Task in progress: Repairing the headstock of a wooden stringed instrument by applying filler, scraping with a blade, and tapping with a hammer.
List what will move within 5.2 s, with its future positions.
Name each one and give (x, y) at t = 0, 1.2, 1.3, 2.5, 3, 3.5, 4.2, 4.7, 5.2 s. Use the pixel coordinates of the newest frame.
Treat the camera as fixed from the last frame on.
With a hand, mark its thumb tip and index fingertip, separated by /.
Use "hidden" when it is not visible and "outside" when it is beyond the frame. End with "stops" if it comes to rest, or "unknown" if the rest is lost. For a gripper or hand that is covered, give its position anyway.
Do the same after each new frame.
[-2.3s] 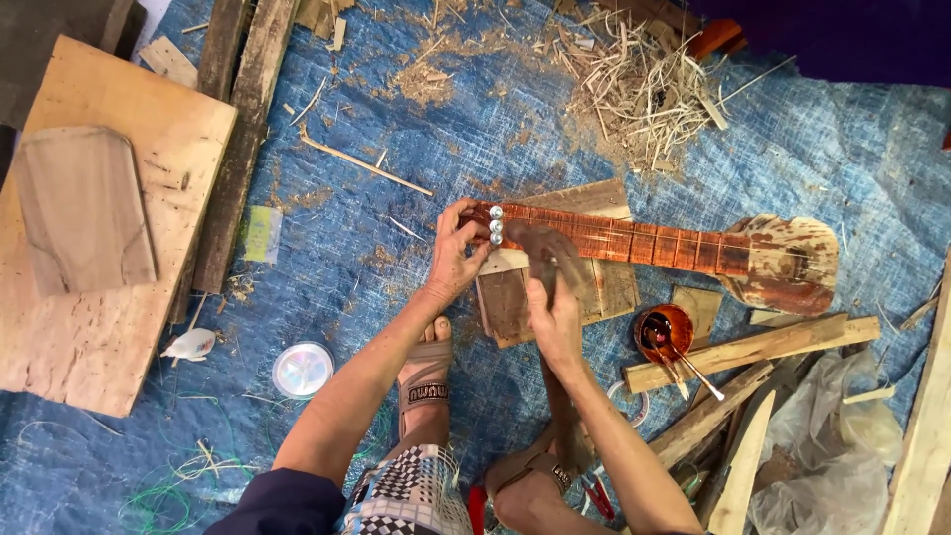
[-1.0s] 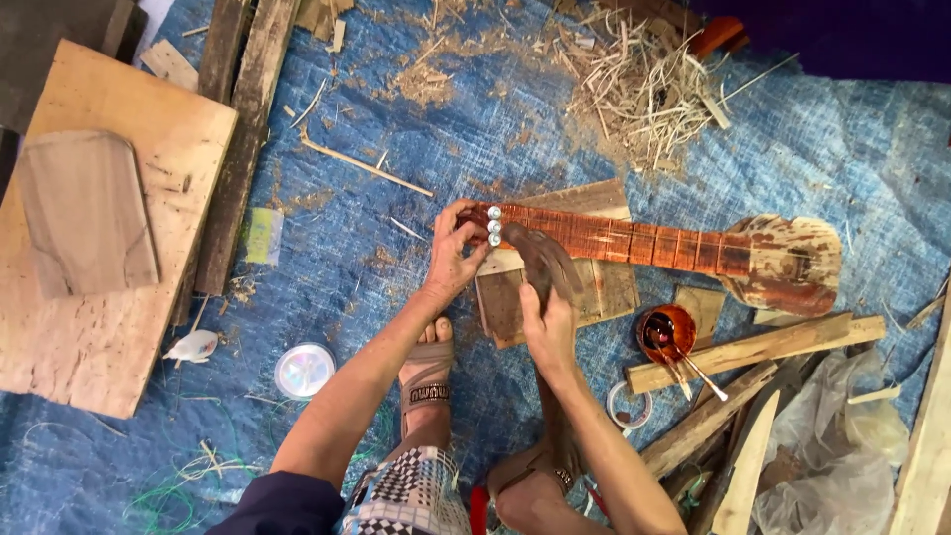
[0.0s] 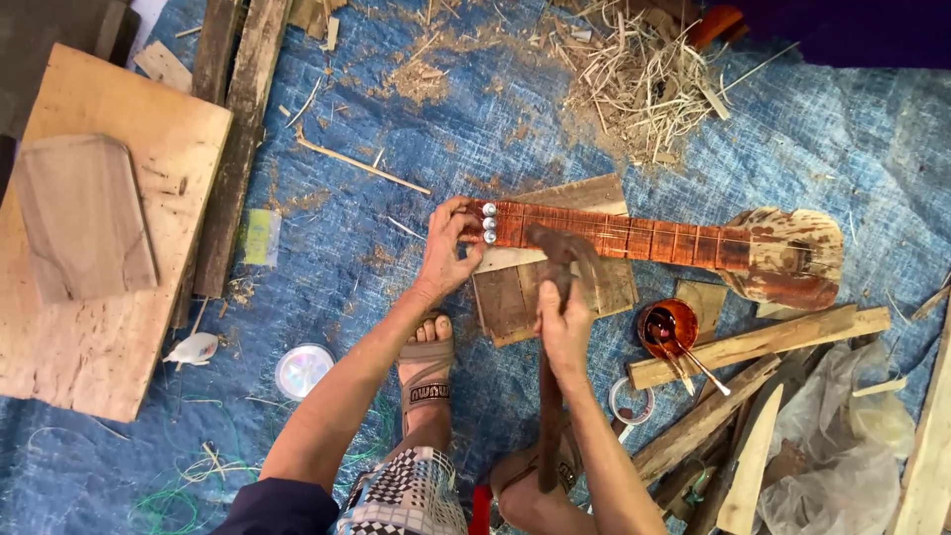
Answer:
wooden stringed instrument: (654, 241) (649, 241) (651, 240) (646, 239) (644, 238) (634, 238) (619, 235) stops
claw hammer with wooden handle: (554, 342) (536, 337) (540, 339) (532, 340) (532, 402) (547, 415) (540, 391) (537, 378) (533, 383)
left hand: (488, 244)/(479, 230) (473, 231)/(475, 234) (472, 231)/(473, 234) (463, 226)/(467, 227) (459, 231)/(467, 224) (454, 232)/(470, 210) (473, 226)/(491, 177) (446, 212)/(467, 186) (226, 317)/(222, 298)
right hand: (544, 282)/(539, 290) (506, 279)/(519, 259) (511, 282)/(511, 276) (498, 278)/(512, 303) (478, 384)/(460, 365) (496, 402)/(498, 381) (505, 397)/(501, 384) (501, 393)/(494, 376) (525, 410)/(515, 392)

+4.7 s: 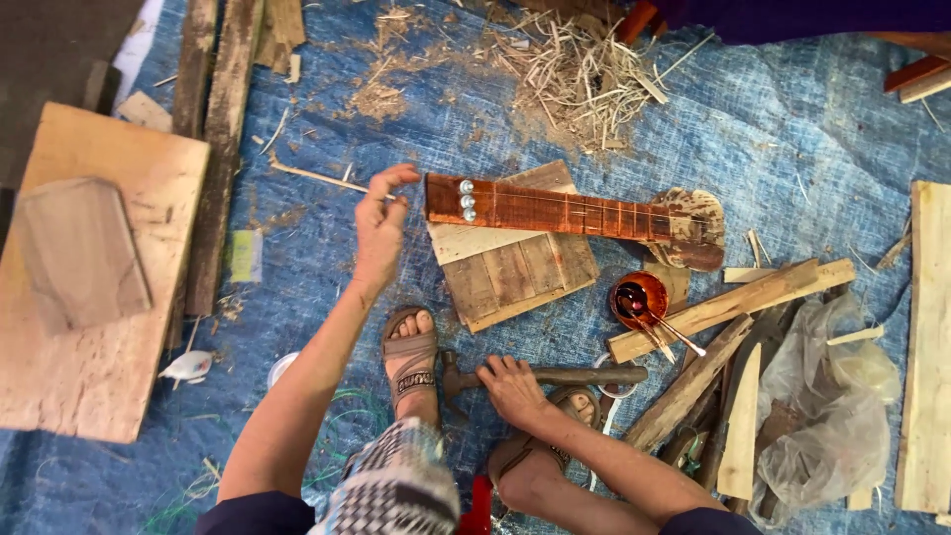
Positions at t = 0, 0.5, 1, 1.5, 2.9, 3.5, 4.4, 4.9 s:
wooden stringed instrument: (580, 215) (580, 215) (580, 215) (580, 215) (580, 215) (582, 207) (597, 203) (598, 202)
left hand: (404, 205)/(419, 178) (216, 325)/(212, 309) (315, 324)/(368, 322) (426, 382)/(437, 397) (390, 207)/(386, 186) (429, 235)/(427, 172) (419, 254)/(413, 204) (421, 252)/(414, 201)
right hand: (493, 388)/(483, 372) (515, 400)/(504, 383) (678, 437)/(678, 405) (609, 515)/(606, 484) (557, 440)/(543, 423) (546, 400)/(538, 383) (510, 382)/(506, 357) (501, 371)/(499, 350)

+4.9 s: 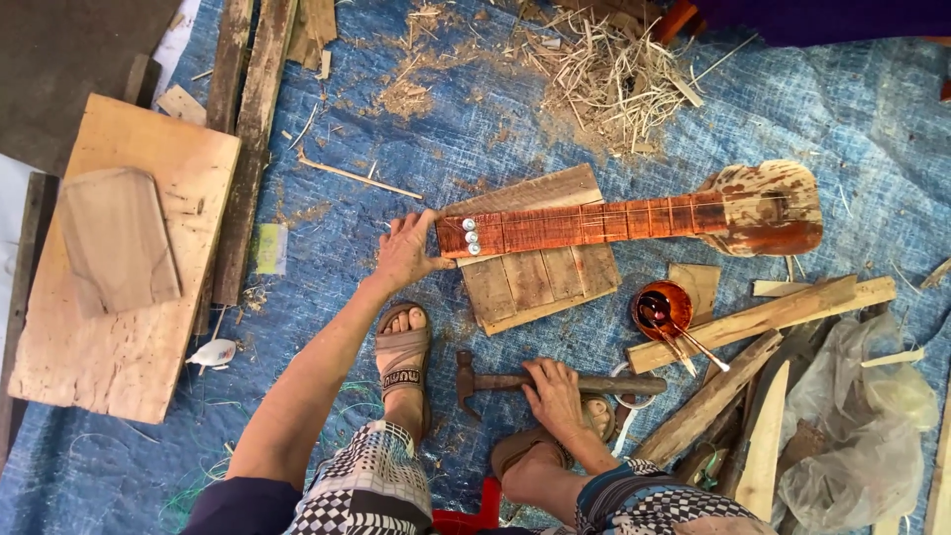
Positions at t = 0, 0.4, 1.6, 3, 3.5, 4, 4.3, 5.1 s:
claw hammer with wooden handle: (550, 383) (550, 383) (550, 383) (550, 383) (552, 387) (552, 387) (558, 421) (552, 330)
left hand: (448, 267)/(443, 218) (448, 267)/(441, 220) (448, 269)/(443, 217) (465, 249)/(462, 246) (468, 251)/(465, 250) stops
right hand: (523, 387)/(522, 365) (520, 371)/(526, 362) (492, 286)/(484, 256) (491, 290)/(480, 260) (506, 399)/(497, 396) (511, 393)/(502, 376) (516, 419)/(510, 397) (502, 302)/(507, 279)

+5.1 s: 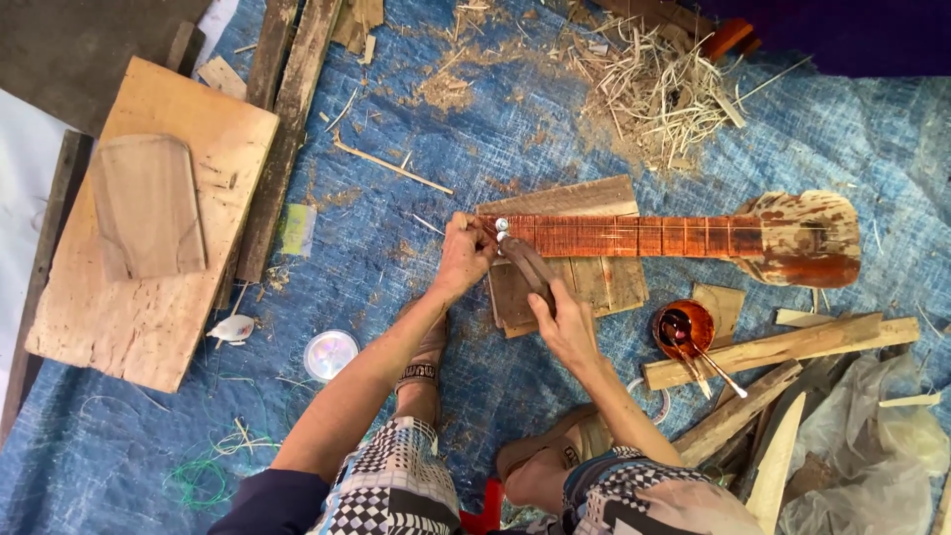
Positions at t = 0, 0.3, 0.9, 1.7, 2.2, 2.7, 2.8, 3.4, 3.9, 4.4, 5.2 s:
wooden stringed instrument: (664, 236) (665, 233) (667, 230) (665, 232) (662, 233) (665, 231) (662, 231) (652, 234) (645, 225) (635, 231) (628, 222)
claw hammer with wooden handle: (572, 330) (573, 326) (573, 323) (575, 322) (583, 387) (580, 416) (577, 413) (563, 381) stops
left hand: (493, 246)/(492, 249) (490, 247)/(493, 250) (492, 247)/(492, 251) (491, 245)/(487, 246) (489, 244)/(492, 247) (485, 240)/(485, 247) (486, 239)/(485, 245) (484, 247)/(487, 242) (487, 254)/(493, 244) (501, 245)/(510, 233) (193, 350)/(187, 345)
right hand: (533, 297)/(538, 274) (534, 293)/(539, 275) (538, 293)/(544, 274) (534, 289)/(544, 267) (537, 364)/(543, 349) (516, 408)/(518, 390) (518, 411)/(516, 391) (545, 363)/(541, 348) (560, 373)/(553, 356) (568, 390)/(560, 374) (560, 384)/(552, 372)

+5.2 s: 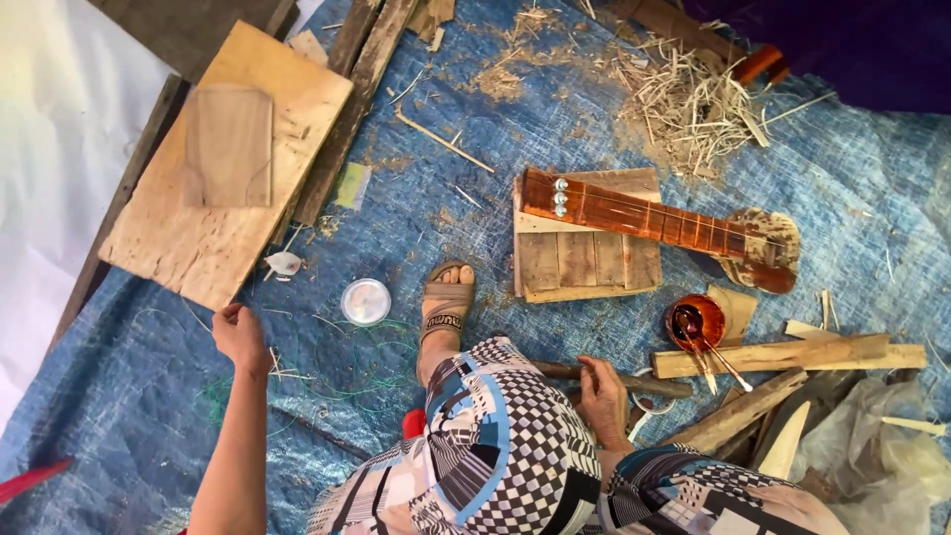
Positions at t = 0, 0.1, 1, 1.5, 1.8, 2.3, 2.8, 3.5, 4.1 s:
small white glue bottle: (282, 263) (282, 263) (492, 289) (567, 307) (571, 306) (588, 312) (614, 307) (679, 294) (711, 309)
curved sickle knife: (767, 434) (767, 434) (767, 434) (767, 434) (767, 434) (767, 434) (767, 434) (784, 416) (871, 422)
left hand: (243, 304)/(237, 300) (252, 289)/(240, 292) (493, 287)/(477, 256) (556, 297)/(557, 253) (504, 252)/(502, 232) (592, 330)/(610, 311) (615, 330)/(624, 314) (673, 328)/(692, 290) (689, 343)/(724, 306)
right hand: (581, 371)/(575, 358) (582, 374)/(575, 361) (565, 335)/(574, 297) (556, 323)/(548, 300) (572, 318)/(549, 299) (581, 326)/(567, 314) (632, 400)/(641, 385) (756, 441)/(785, 437) (837, 449)/(807, 451)

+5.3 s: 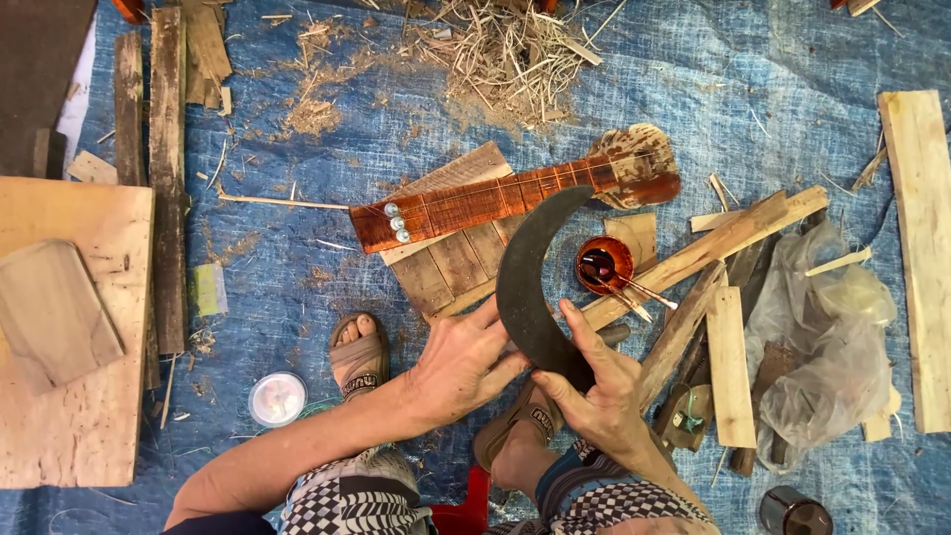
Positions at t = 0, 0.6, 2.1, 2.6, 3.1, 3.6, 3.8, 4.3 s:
curved sickle knife: (532, 320) (534, 315) (546, 318) (592, 327) (539, 329) (532, 319) (549, 315) (659, 327)
left hand: (523, 357)/(529, 332) (530, 358)/(552, 314) (525, 367)/(545, 316) (525, 351)/(533, 339) (520, 343)/(540, 318) (521, 348)/(544, 320) (540, 348)/(558, 312) (536, 372)/(552, 336)
right hand: (532, 378)/(563, 305) (536, 371)/(572, 306) (541, 389)/(553, 317) (595, 386)/(567, 302) (553, 407)/(549, 320) (528, 387)/(547, 314) (532, 365)/(565, 301) (635, 333)/(668, 281)

